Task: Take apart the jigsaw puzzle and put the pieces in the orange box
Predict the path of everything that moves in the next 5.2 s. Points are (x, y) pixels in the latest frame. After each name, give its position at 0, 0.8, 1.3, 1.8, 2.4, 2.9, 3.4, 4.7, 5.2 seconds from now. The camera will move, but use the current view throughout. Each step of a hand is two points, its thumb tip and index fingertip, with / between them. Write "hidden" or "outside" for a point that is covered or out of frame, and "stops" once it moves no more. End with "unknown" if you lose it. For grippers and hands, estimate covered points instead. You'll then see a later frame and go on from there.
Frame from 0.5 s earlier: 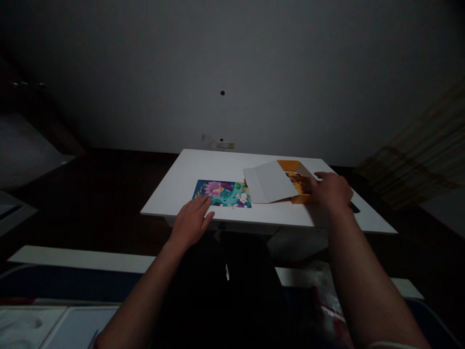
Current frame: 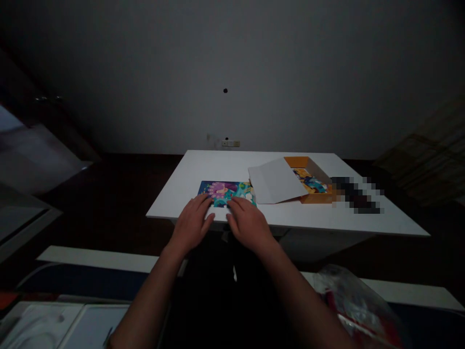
colorful jigsaw puzzle: (227, 192) (227, 192) (227, 192) (217, 195) stops
bunch of yellow-backed puzzle pieces: hidden (224, 216) (317, 176) hidden hidden hidden hidden hidden hidden
bunch of yellow-backed puzzle pieces: hidden hidden hidden hidden hidden (223, 219) (221, 214) (261, 209) (263, 216)
left hand: (211, 214)/(212, 200) (215, 220)/(223, 214) (207, 210)/(210, 199) (218, 217)/(212, 206) (208, 226)/(219, 213) (214, 224)/(224, 213) (210, 220)/(220, 210) (262, 205)/(259, 206) (255, 206)/(254, 221)
right hand: (231, 214)/(224, 204) (224, 221)/(220, 208) (319, 179)/(316, 176) (249, 206)/(242, 197) (232, 212)/(222, 204) (232, 214)/(222, 207) (234, 213)/(223, 207) (261, 207)/(259, 204) (268, 212)/(261, 210)

